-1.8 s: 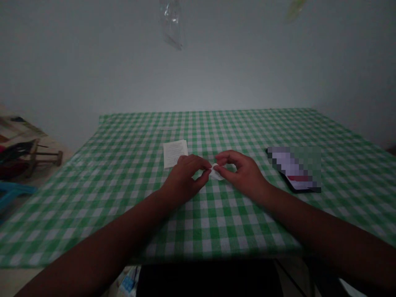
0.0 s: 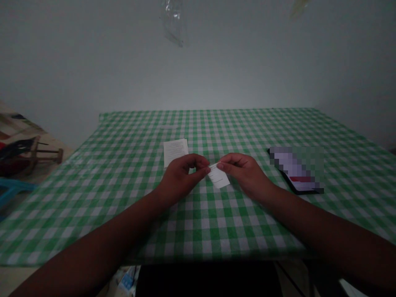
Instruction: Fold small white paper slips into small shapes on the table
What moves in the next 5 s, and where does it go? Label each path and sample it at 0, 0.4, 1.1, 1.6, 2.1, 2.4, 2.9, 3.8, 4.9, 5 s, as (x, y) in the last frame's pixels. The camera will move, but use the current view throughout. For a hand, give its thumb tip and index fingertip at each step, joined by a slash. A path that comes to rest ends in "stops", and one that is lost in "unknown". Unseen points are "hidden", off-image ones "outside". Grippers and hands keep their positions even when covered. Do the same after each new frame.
small folded white paper slip: (218, 176) (219, 175) (212, 172) (208, 172) (212, 175) (211, 176) (215, 178) (216, 172) (214, 167) (215, 168)
left hand: (210, 169)/(209, 166) (209, 171)/(209, 172) (208, 167)/(205, 170) (203, 163)/(198, 169) (209, 170)/(206, 172) (208, 169)/(205, 173) (213, 178)/(210, 183) (210, 176)/(207, 182) (208, 172)/(205, 178) (208, 172)/(205, 179)
right hand: (218, 165)/(218, 167) (217, 167)/(217, 169) (218, 164)/(219, 165) (222, 160)/(223, 161) (217, 169)/(216, 172) (217, 167)/(217, 170) (220, 176)/(219, 179) (224, 167)/(225, 168) (235, 157)/(231, 160) (231, 164)/(223, 159)

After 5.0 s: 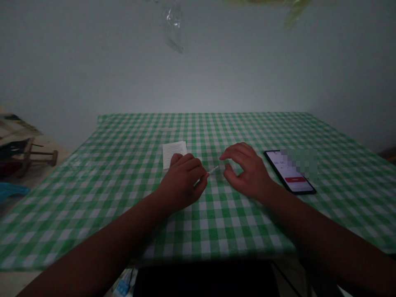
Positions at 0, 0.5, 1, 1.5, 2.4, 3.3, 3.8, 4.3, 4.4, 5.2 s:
small folded white paper slip: (213, 170) (215, 170) (214, 165) (212, 168) (223, 183) (217, 173) (214, 168) (212, 175) stops
left hand: (206, 174)/(203, 180) (208, 175)/(204, 181) (206, 165)/(205, 169) (207, 168)/(207, 168) (210, 182)/(213, 182) (212, 179)/(212, 180) (204, 170)/(205, 171) (212, 177)/(211, 176) stops
right hand: (229, 165)/(221, 161) (226, 165)/(225, 167) (221, 166)/(219, 166) (220, 165)/(220, 167) (219, 170)/(218, 172) (219, 179)/(219, 181) (234, 161)/(232, 162) (219, 175)/(219, 178) stops

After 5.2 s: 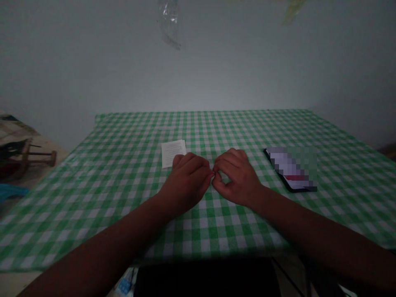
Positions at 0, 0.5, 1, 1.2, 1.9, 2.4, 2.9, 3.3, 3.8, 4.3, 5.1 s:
small folded white paper slip: (213, 173) (216, 168) (213, 174) (216, 167) (215, 166) (211, 168) (214, 167) (213, 164) (213, 167) (213, 174) (210, 171)
left hand: (211, 175)/(210, 178) (208, 174)/(207, 177) (211, 174)/(210, 178) (208, 172)/(206, 174) (207, 171)/(205, 173) (203, 166)/(204, 161) (202, 169)/(205, 164) (203, 171)/(207, 162) (202, 177)/(210, 165) (205, 177)/(205, 178) (206, 173)/(202, 174)
right hand: (217, 174)/(217, 177) (229, 166)/(229, 166) (218, 174)/(217, 175) (227, 163)/(227, 164) (227, 163)/(228, 166) (218, 164)/(218, 157) (219, 160)/(222, 156) (220, 158)/(223, 157) (219, 161)/(222, 158) (222, 164)/(219, 163) (215, 174)/(217, 174)

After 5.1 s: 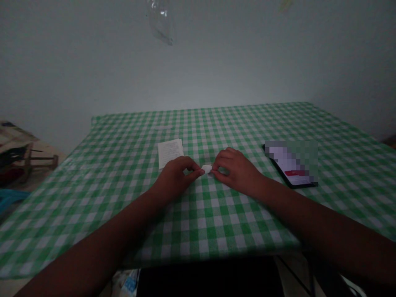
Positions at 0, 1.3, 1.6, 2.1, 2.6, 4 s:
small folded white paper slip: (207, 169) (209, 175) (209, 173) (206, 175) (207, 177) (200, 178)
left hand: (203, 172)/(199, 173) (198, 178)/(211, 172) (197, 179)/(208, 175) (199, 188)/(205, 186) (201, 187)/(204, 183) (200, 184)/(206, 178)
right hand: (213, 172)/(215, 173) (220, 173)/(213, 176) (221, 173)/(207, 175) (219, 182)/(213, 182) (221, 185)/(209, 181) (205, 176)/(209, 174)

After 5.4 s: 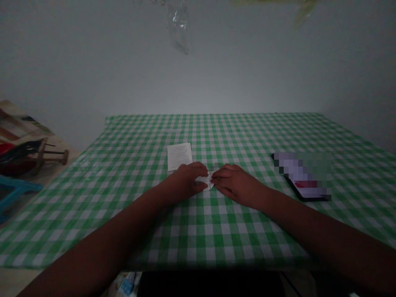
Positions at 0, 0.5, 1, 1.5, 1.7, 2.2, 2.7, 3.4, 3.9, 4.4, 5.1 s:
right hand: (216, 187)/(210, 186) (216, 188)/(208, 184) (216, 188)/(208, 184) (218, 188)/(208, 182) (219, 190)/(208, 184) (220, 192)/(209, 186) (222, 191)/(208, 185) (222, 193)/(209, 186) (231, 177)/(224, 173) (217, 182)/(220, 179) (224, 169)/(226, 171)

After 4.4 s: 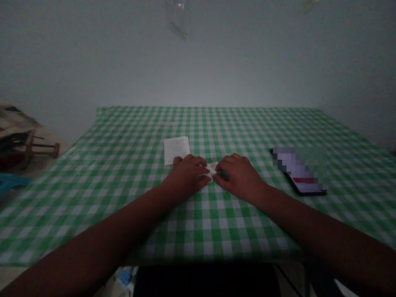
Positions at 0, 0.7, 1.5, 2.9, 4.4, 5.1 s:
left hand: (210, 179)/(210, 175) (210, 180)/(211, 175) (209, 178)/(211, 173) (208, 178)/(210, 174) (209, 182)/(211, 174) (202, 184)/(207, 174)
right hand: (215, 177)/(218, 174) (222, 163)/(224, 166) (215, 179)/(218, 175) (216, 178)/(223, 174) (223, 161)/(227, 164) (218, 181)/(210, 178)

